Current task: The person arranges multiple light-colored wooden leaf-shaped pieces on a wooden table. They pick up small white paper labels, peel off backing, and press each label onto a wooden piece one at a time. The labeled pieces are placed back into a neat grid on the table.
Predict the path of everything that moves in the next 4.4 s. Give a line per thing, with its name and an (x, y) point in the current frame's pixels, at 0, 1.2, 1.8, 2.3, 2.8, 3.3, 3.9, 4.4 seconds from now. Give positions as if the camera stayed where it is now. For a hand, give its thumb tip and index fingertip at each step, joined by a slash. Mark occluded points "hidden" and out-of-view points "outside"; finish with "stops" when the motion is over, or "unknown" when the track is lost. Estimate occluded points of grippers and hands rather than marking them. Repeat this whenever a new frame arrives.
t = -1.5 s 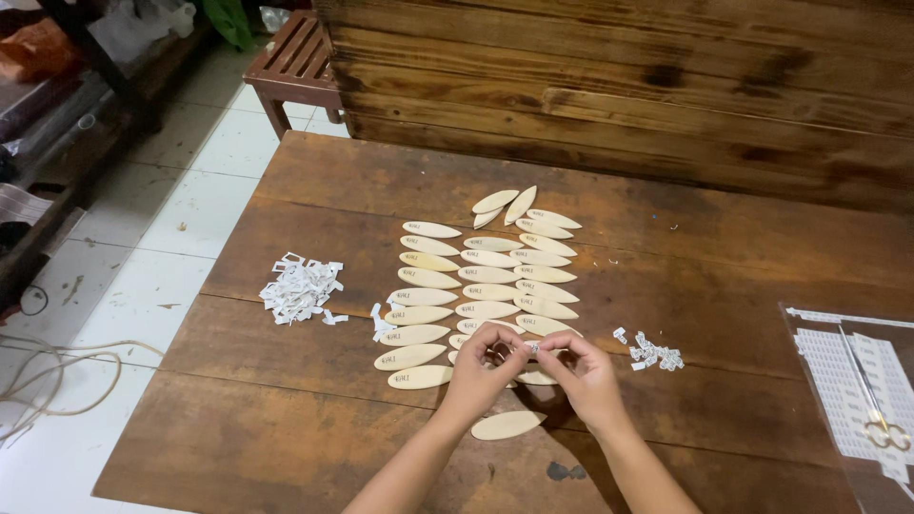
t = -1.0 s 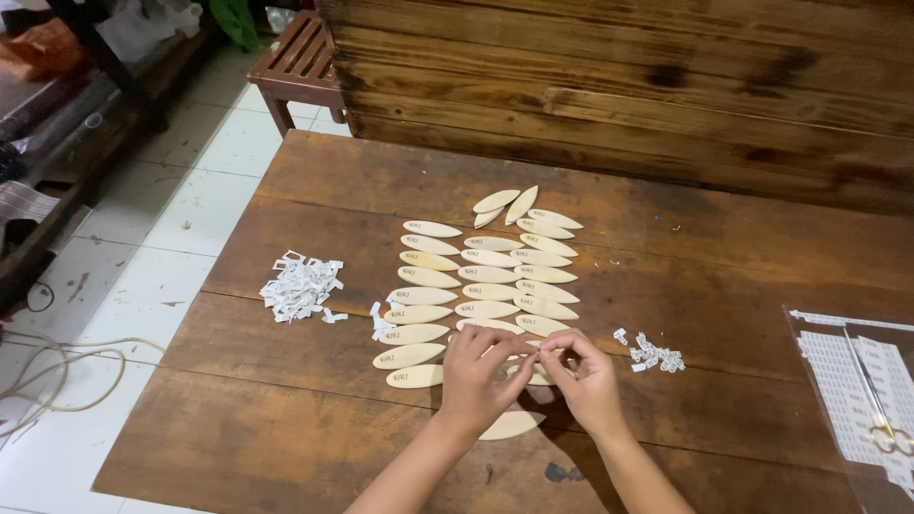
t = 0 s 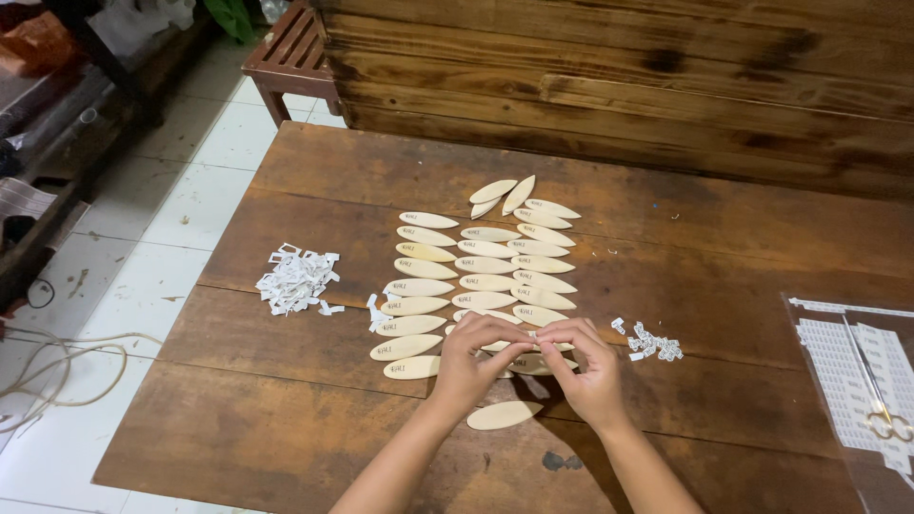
left hand: (530, 347)/(532, 342) (531, 362)/(536, 339) (534, 364)/(538, 350) (534, 356)/(526, 345) (532, 353)/(518, 340) (521, 341)/(516, 337) (523, 349)/(517, 338) (489, 429)/(480, 400)
right hand: (543, 344)/(539, 346) (543, 350)/(540, 356) (535, 358)/(523, 355) (538, 343)/(533, 338) (535, 346)/(535, 346) (543, 341)/(542, 337) (551, 338)/(570, 308) (620, 343)/(626, 332)

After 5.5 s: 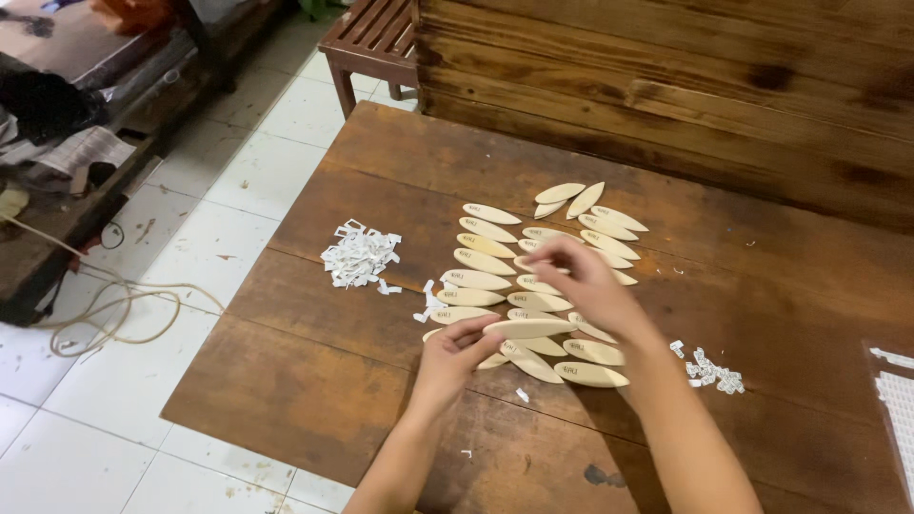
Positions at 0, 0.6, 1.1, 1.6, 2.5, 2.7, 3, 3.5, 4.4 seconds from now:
leaf-shaped wooden piece: (530, 328) (621, 319) (613, 309) (613, 307) (617, 308) (618, 308) (619, 308) (619, 308) (626, 312)
left hand: (504, 336)/(496, 315) (605, 327)/(604, 305) (596, 319)/(595, 294) (595, 316)/(591, 289) (598, 320)/(594, 295) stops
right hand: (533, 268)/(530, 259) (623, 323)/(623, 321) (610, 315)/(614, 317) stops

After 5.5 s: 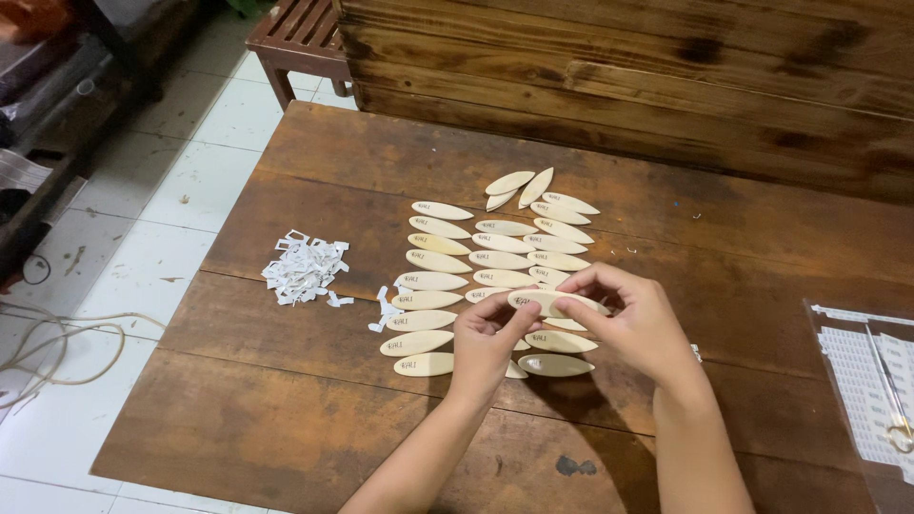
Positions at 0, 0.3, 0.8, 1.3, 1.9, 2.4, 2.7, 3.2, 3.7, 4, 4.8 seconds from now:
leaf-shaped wooden piece: (556, 303) (542, 308) (514, 297) (510, 258) (447, 196) stops
leaf-shaped wooden piece: (510, 181) (510, 181) (510, 181) (510, 181) (510, 181) (504, 179) (512, 166) (549, 367) (571, 405) stops
small printed label: (524, 300) (512, 302) (488, 295) (484, 256) (429, 193) stops
left hand: (539, 305)/(533, 292) (524, 300)/(527, 304) (502, 292)/(498, 303) (494, 283)/(475, 266) (454, 283)/(460, 270) (455, 281)/(462, 269) (456, 280)/(465, 268) (467, 277)/(468, 266) (469, 278)/(476, 269) (493, 263)/(501, 252) (528, 221)/(543, 214)
right hand: (560, 305)/(559, 292) (547, 310)/(549, 297) (532, 316)/(530, 290) (521, 277)/(527, 251) (456, 203)/(454, 196) (515, 183)/(491, 175) (514, 177)/(508, 171) (551, 380)/(544, 361) (565, 409)/(555, 397) (650, 342)/(654, 332) (671, 359)/(673, 329)

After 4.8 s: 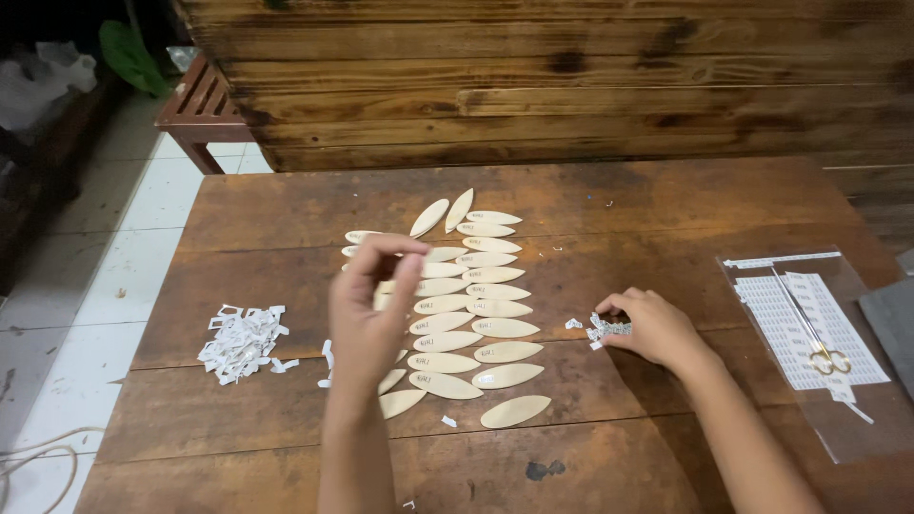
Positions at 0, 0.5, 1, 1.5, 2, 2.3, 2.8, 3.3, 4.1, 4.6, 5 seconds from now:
small printed label: hidden hidden hidden hidden (616, 322) (586, 290) (535, 299) (558, 317) (538, 319) (536, 323) (537, 339)
left hand: (414, 258)/(426, 249) (372, 252)/(384, 247) (418, 257)/(425, 251) (453, 265)/(458, 263) (452, 266)/(457, 264) (506, 291)/(502, 279) (524, 305)/(521, 315) (547, 321)/(545, 329) (524, 325)/(520, 328) (532, 340)/(527, 335) (540, 354)/(531, 347)
right hand: (606, 345)/(602, 316) (604, 338)/(604, 327) (612, 326)/(608, 321) (615, 321)/(611, 319) (621, 328)/(623, 324) (589, 283)/(589, 282) (564, 281)/(540, 291) (560, 321)/(552, 315) (560, 327)/(562, 318) (552, 344)/(551, 328) (554, 357)/(548, 340)

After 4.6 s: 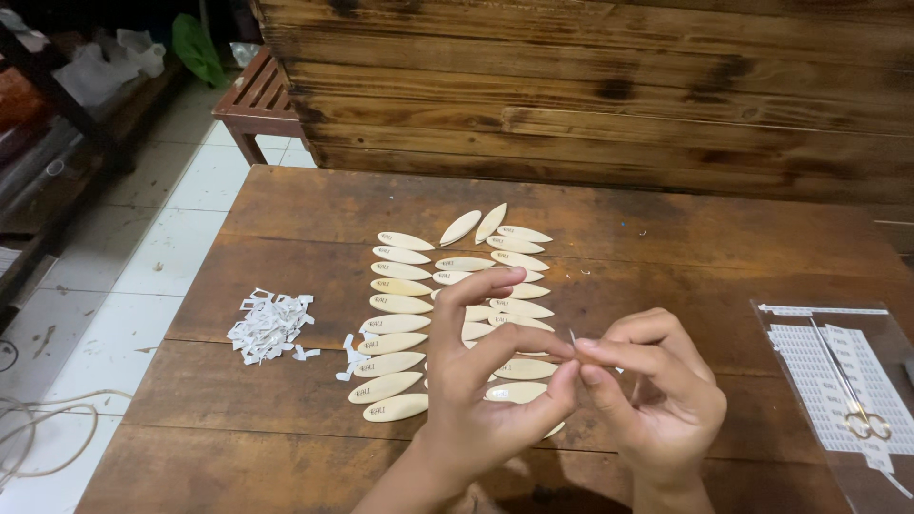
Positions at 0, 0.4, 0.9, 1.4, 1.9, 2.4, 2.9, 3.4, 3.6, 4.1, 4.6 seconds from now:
leaf-shaped wooden piece: (551, 428) (551, 428) (551, 428) (551, 428) (551, 428) (551, 428) (551, 428) (551, 428) (551, 428) (551, 428) (519, 436)
small printed label: (573, 340) (573, 356) (581, 372) (585, 380) (590, 372) (580, 351) (580, 341) (573, 333) (568, 331) hidden hidden
left hand: (568, 356)/(566, 350) (577, 370)/(568, 362) (586, 378)/(574, 372) (590, 385)/(576, 381) (584, 384)/(575, 372) (564, 349)/(562, 348) (568, 344)/(567, 345) (567, 341)/(562, 339) (571, 351)/(573, 310) (494, 322)/(484, 308) (318, 352)/(313, 349)
right hand: (586, 363)/(587, 347) (588, 376)/(583, 358) (594, 385)/(585, 371) (598, 396)/(592, 382) (601, 369)/(589, 376) (591, 338)/(582, 356) (590, 340)/(585, 343) (588, 334)/(581, 339) (585, 333)/(580, 341) (576, 308)/(571, 305) (531, 444)/(517, 403)

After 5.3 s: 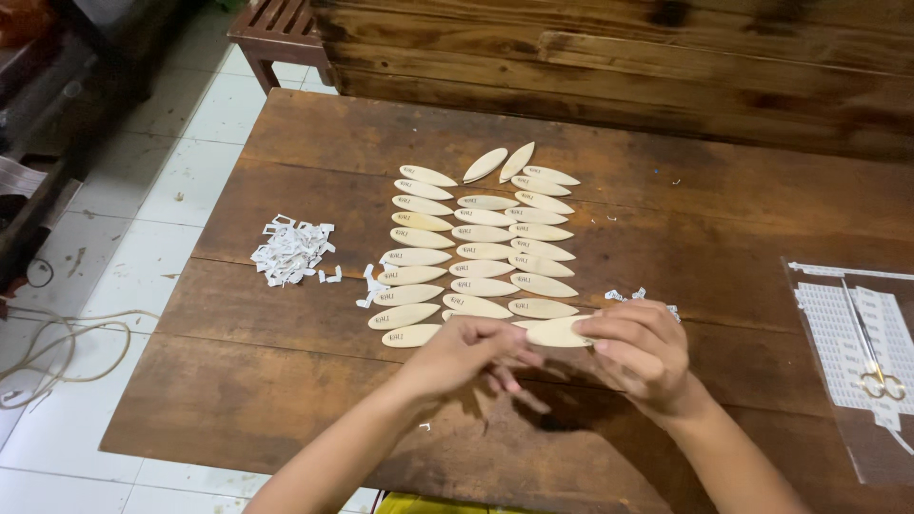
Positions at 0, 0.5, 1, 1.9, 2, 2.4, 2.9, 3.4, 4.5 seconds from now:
leaf-shaped wooden piece: (563, 331) (626, 273) (669, 203) (688, 220) (689, 220) (695, 224) (686, 224) (658, 211) (612, 178)
left hand: (527, 338)/(539, 345) (575, 279)/(579, 271) (594, 246)/(600, 232) (620, 281)/(633, 251) (618, 281)/(631, 252) (609, 287)/(634, 256) (622, 283)/(626, 254) (612, 279)/(604, 255) (583, 244)/(578, 224)
right hand: (583, 345)/(601, 349) (635, 307)/(656, 314) (626, 241)/(630, 245) (643, 263)/(656, 261) (641, 265)/(655, 265) (648, 266)/(660, 267) (638, 269)/(648, 269) (610, 269)/(630, 272) (617, 248)/(604, 218)

